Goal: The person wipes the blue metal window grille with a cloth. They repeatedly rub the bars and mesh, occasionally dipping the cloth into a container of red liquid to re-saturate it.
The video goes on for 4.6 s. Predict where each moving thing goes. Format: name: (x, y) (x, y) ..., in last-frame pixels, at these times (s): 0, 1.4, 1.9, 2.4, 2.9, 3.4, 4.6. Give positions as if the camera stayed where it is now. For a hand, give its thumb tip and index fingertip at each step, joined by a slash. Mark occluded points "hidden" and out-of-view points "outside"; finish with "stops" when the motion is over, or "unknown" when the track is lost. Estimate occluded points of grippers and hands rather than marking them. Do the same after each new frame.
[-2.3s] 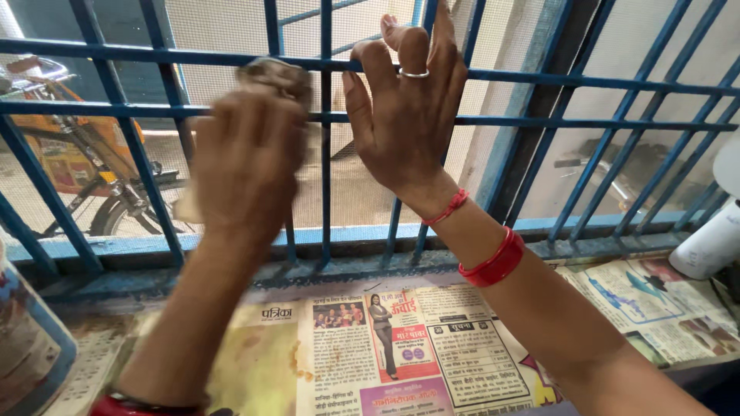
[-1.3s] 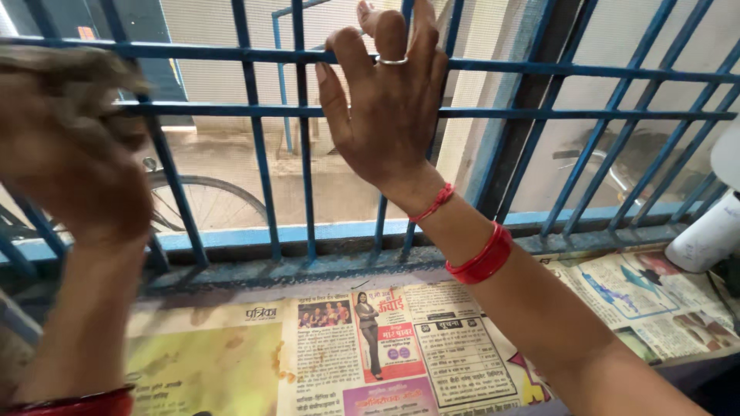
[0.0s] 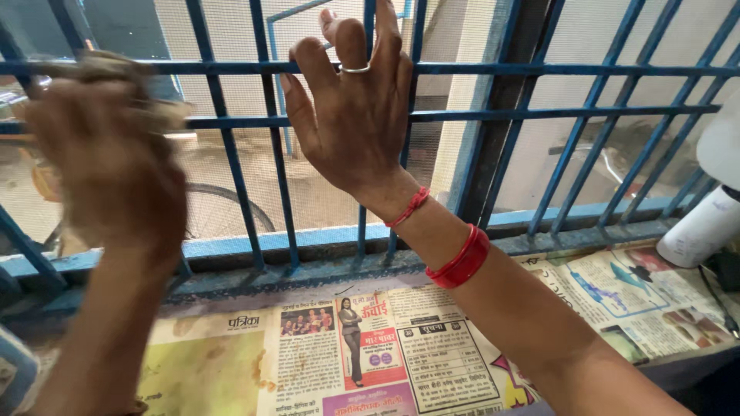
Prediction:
crumpled grey-beige cloth: (123, 90) hidden hidden (149, 89) (149, 90) (258, 109) outside

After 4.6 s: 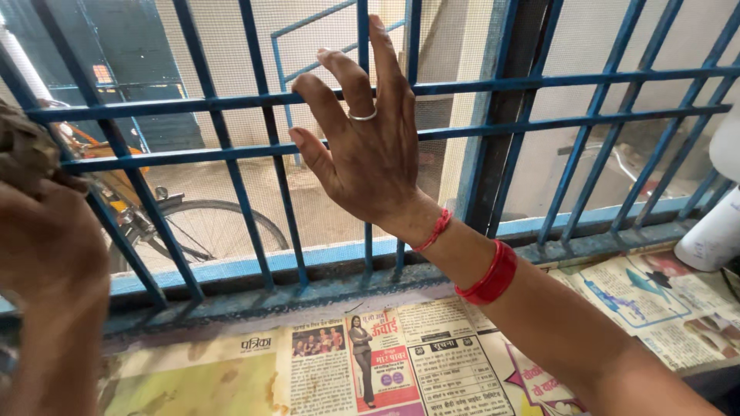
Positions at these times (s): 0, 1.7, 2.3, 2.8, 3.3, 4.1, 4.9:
crumpled grey-beige cloth: (25, 153) (16, 148) (100, 134) (176, 151) (178, 226) (171, 251) (174, 237)
left hand: (44, 149)/(57, 143) (22, 144)/(46, 143) (108, 153)/(96, 149) (191, 181)/(160, 166) (192, 230)/(163, 220) (193, 258)/(152, 245) (183, 247)/(151, 227)
right hand: (290, 130)/(301, 88) (297, 126)/(304, 88) (290, 125)/(297, 89) (286, 124)/(297, 86) (306, 138)/(301, 77) (301, 132)/(312, 88) (298, 128)/(310, 77)

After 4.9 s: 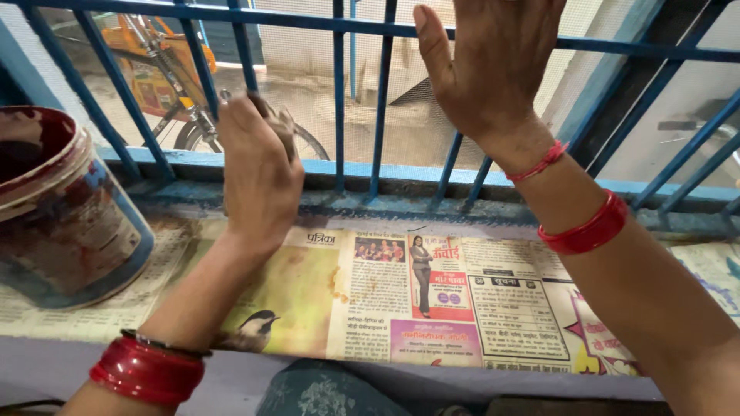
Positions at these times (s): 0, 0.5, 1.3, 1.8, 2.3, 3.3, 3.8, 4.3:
crumpled grey-beige cloth: (275, 122) (262, 58) (264, 78) (272, 126) (186, 38) (204, 54) (233, 138) (207, 48)
left hand: (280, 135)/(259, 106) (264, 51)/(248, 55) (273, 82)/(245, 58) (283, 134)/(259, 106) (216, 15)/(164, 29) (217, 57)/(187, 45) (249, 147)/(217, 134) (214, 62)/(189, 48)

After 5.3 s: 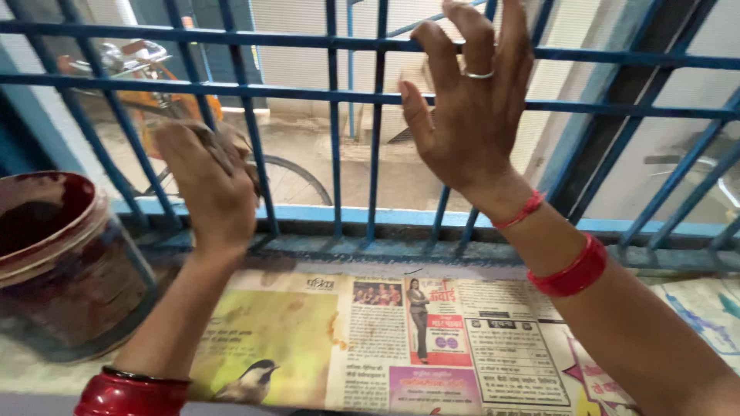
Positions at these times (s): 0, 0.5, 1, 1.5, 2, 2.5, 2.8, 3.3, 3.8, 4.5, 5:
crumpled grey-beige cloth: (227, 146) (162, 120) (156, 148) (142, 108) (212, 134) (288, 162) (347, 169) (398, 166) (399, 140) (387, 200) (385, 204)
left hand: (224, 129)/(205, 130) (165, 112)/(131, 115) (153, 149)/(125, 148) (121, 108)/(91, 87) (176, 181)/(146, 154) (288, 98)/(298, 115) (317, 62)/(370, 125) (378, 185)/(371, 119) (367, 200)/(368, 145) (342, 209)/(339, 85) (333, 202)/(338, 82)
right hand: (411, 86)/(422, 43) (402, 82)/(421, 45) (403, 88)/(418, 45) (405, 90)/(419, 40) (404, 93)/(421, 49) (336, 228)/(311, 140) (341, 193)/(332, 151) (389, 180)/(384, 153) (372, 171)/(367, 147) (372, 223)/(361, 218) (372, 229)/(364, 224)

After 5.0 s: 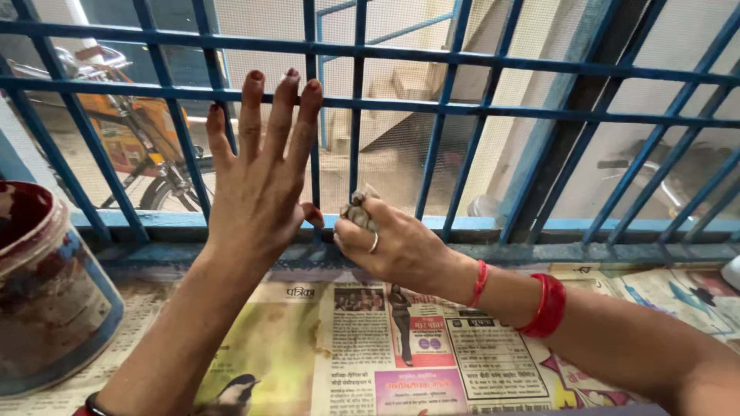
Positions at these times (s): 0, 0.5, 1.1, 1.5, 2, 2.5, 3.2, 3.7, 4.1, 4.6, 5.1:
crumpled grey-beige cloth: (360, 210) (356, 196) (353, 176) (350, 160) (346, 139) (350, 173) (350, 150) (350, 142) (337, 192) hidden hidden
right hand: (347, 236)/(339, 231) (329, 214)/(342, 216) (334, 252)/(343, 245) (353, 260)/(342, 248) (331, 169)/(327, 158) (318, 193)/(328, 194) (341, 171)/(337, 163) (357, 161)/(345, 150) (330, 213)/(329, 213) (326, 213)/(328, 208) (329, 206)/(333, 204)

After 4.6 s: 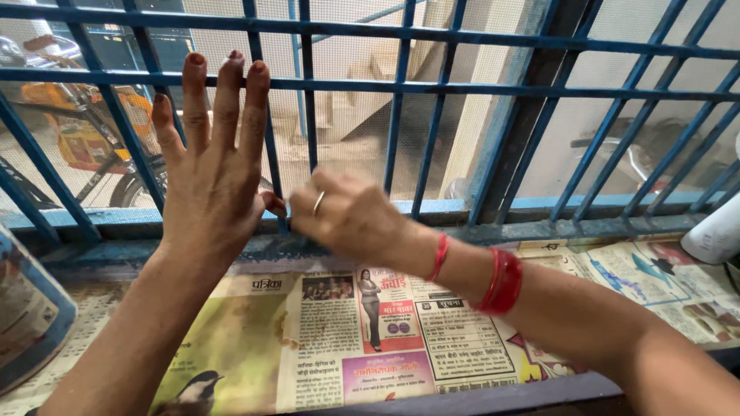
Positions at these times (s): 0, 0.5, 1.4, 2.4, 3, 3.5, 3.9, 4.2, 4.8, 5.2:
crumpled grey-beige cloth: hidden hidden (331, 194) (307, 182) (313, 151) (303, 130) (310, 141) (322, 169) (368, 188) (374, 174)
left hand: (270, 194)/(257, 71) (266, 192)/(256, 71) (271, 192)/(252, 70) (268, 190)/(256, 74) (270, 198)/(253, 76) (276, 205)/(250, 78) (273, 199)/(253, 77) (294, 218)/(290, 90) (332, 230)/(325, 121) (351, 221)/(320, 129)
right hand: (294, 206)/(296, 201) (297, 198)/(301, 196) (291, 225)/(299, 220) (293, 207)/(295, 201) (313, 170)/(303, 159) (310, 145)/(288, 135) (306, 166)/(301, 154) (315, 177)/(324, 182) (355, 209)/(336, 204) (373, 205)/(358, 203)

